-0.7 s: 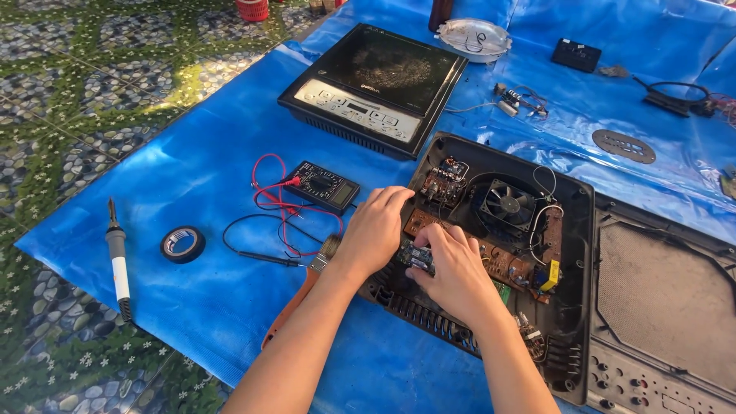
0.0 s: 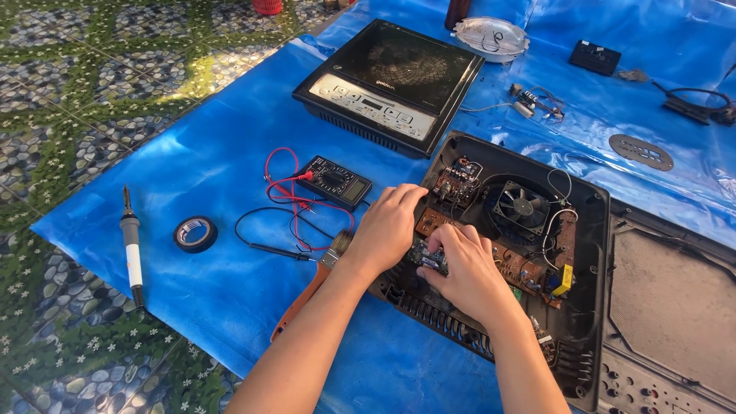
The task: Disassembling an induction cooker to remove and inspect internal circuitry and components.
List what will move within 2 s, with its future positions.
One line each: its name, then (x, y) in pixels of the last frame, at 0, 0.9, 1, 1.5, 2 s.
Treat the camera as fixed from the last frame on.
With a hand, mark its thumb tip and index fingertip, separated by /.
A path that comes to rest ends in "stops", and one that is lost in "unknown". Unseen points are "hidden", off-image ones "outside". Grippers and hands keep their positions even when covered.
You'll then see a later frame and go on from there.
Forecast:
right hand: (426, 277)/(433, 254) (429, 269)/(426, 240) (429, 270)/(427, 238) (442, 253)/(443, 231) (439, 253)/(434, 217)

